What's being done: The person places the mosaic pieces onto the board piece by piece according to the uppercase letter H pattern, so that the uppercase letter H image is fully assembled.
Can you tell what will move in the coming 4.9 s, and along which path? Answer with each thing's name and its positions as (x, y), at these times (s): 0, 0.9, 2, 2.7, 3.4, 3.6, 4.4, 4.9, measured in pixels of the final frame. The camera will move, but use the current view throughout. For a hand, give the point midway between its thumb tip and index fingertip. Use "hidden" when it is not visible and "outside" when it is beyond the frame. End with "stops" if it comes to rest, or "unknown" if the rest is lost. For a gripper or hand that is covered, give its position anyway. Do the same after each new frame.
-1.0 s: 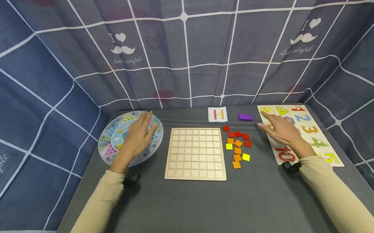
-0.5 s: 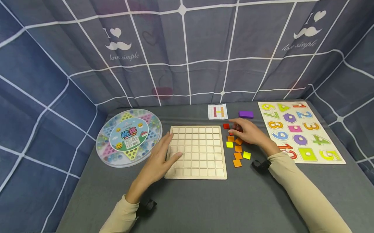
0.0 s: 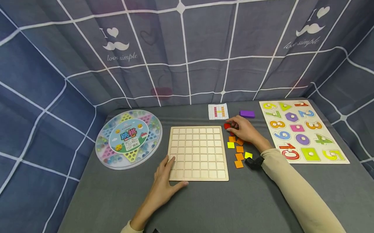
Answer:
red square mosaic tile: (227, 126) (228, 126) (228, 127) (228, 127) (227, 128) (227, 127) (216, 129) (191, 131)
right hand: (226, 126) (227, 127) (227, 128) (227, 128) (226, 128) (226, 128) (214, 131) (190, 133)

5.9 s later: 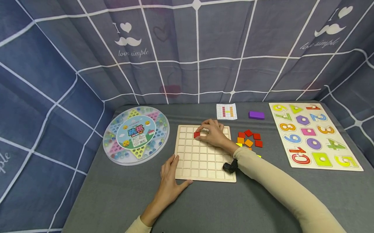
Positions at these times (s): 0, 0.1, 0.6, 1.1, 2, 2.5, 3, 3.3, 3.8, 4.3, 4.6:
right hand: (194, 137) (194, 137) (194, 137) (194, 138) (194, 137) (211, 131) (245, 131) stops

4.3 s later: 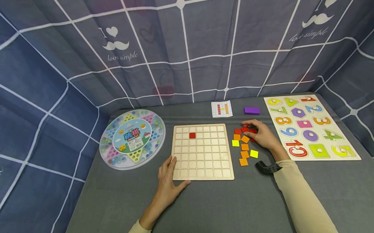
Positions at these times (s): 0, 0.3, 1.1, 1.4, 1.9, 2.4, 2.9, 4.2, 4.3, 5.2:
red square mosaic tile: (245, 129) (245, 129) (245, 130) (245, 130) (245, 130) (242, 128) (205, 134) (192, 141) stops
right hand: (243, 128) (243, 128) (243, 128) (242, 128) (243, 128) (239, 127) (203, 134) (188, 143) stops

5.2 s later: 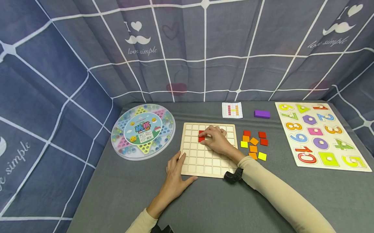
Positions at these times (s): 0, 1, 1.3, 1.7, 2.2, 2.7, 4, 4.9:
right hand: (198, 140) (200, 141) (215, 139) (248, 135) (248, 133) stops

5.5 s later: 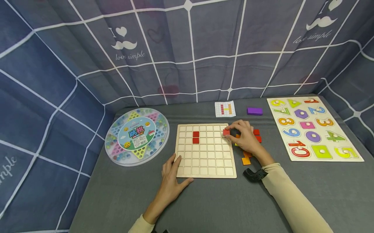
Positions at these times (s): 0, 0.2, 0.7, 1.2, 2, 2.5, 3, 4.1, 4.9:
red square mosaic tile: (226, 133) (212, 139) (196, 146) stops
right hand: (225, 134) (210, 141) (194, 148) (194, 149) (194, 149) (194, 149) (216, 145) (250, 140) (250, 140)

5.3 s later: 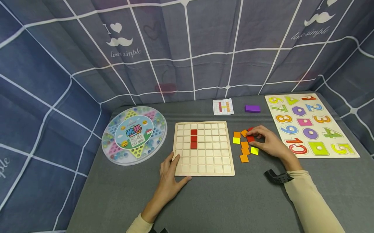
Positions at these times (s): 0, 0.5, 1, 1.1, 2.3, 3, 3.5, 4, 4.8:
red square mosaic tile: (250, 138) (250, 139) (250, 139) (250, 139) (245, 138) (197, 149) (193, 152) stops
right hand: (248, 140) (249, 139) (249, 139) (248, 139) (244, 139) (194, 151) (191, 155) (191, 156) (193, 157)

